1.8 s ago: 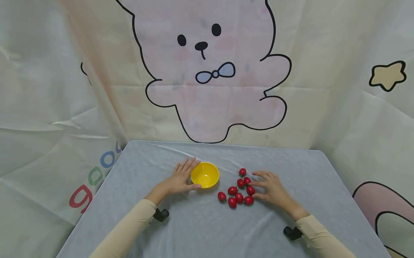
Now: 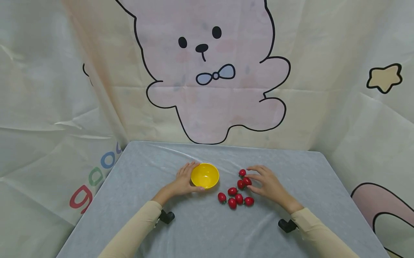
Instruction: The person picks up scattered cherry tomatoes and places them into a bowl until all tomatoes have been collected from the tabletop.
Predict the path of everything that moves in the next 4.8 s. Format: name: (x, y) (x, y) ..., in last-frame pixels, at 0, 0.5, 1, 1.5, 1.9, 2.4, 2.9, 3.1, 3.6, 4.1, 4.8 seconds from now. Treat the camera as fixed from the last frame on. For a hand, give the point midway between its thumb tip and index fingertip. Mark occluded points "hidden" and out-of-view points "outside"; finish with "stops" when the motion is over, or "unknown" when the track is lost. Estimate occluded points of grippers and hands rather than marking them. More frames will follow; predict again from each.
red cherry tomato: (246, 181) (240, 176) (234, 173) (229, 170) (221, 168) (213, 168) (209, 168) (207, 168) (206, 171) (207, 177) (208, 178)
right hand: (250, 183) (243, 179) (236, 175) (231, 172) (223, 170) (215, 170) (210, 170) (209, 169) (208, 172) (208, 174) (210, 169)

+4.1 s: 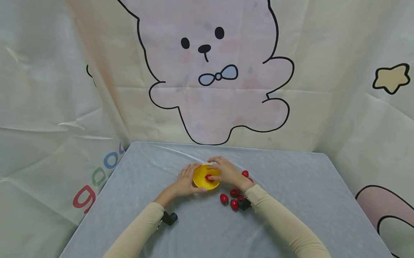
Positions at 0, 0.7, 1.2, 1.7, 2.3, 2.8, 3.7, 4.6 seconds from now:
right hand: (210, 175) (213, 170) (224, 169) (238, 172) (249, 181) (253, 192) (254, 204) (254, 205)

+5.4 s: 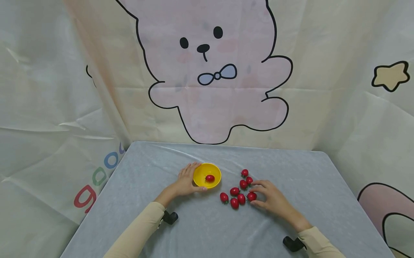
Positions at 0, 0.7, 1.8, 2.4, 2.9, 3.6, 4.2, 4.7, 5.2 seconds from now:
red cherry tomato: (252, 196) (243, 192) (220, 180) (212, 178) (211, 179) (209, 183) stops
right hand: (254, 199) (245, 196) (222, 183) (213, 181) (211, 181) (212, 181) (225, 177) (243, 180) (251, 183)

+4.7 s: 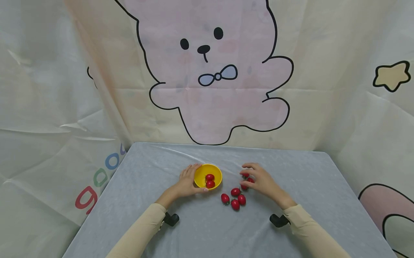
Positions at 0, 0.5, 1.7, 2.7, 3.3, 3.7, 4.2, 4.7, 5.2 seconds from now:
red cherry tomato: (250, 181) (250, 181) (251, 182) (250, 177) (238, 173) (229, 171) (221, 169) (216, 171) (215, 174)
right hand: (244, 180) (252, 183) (253, 183) (252, 179) (240, 175) (231, 173) (223, 172) (217, 173) (216, 176)

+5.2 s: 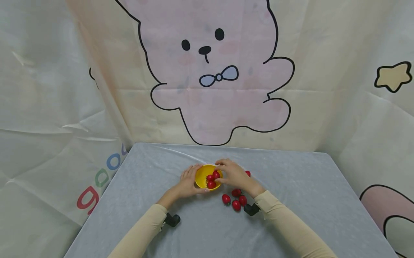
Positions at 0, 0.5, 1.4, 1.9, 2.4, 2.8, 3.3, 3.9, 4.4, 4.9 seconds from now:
red cherry tomato: (247, 174) (247, 174) (247, 174) (247, 174) (247, 174) (247, 174) (248, 174) (248, 173) (245, 171) (238, 169)
right hand: (217, 177) (218, 177) (236, 169) (246, 170) (250, 173) (251, 176) (251, 176) (251, 176) (248, 174) (240, 172)

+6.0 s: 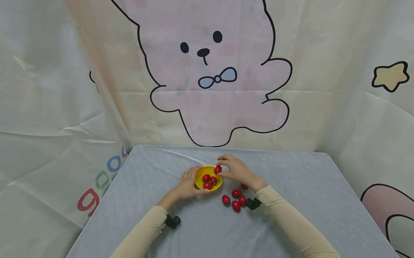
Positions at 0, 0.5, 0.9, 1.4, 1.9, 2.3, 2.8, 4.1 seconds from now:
red cherry tomato: (218, 170) (212, 173) (211, 176) (208, 177) stops
right hand: (220, 172) (213, 176) (211, 178) (210, 179) (210, 179) (214, 173) (228, 175) (246, 185)

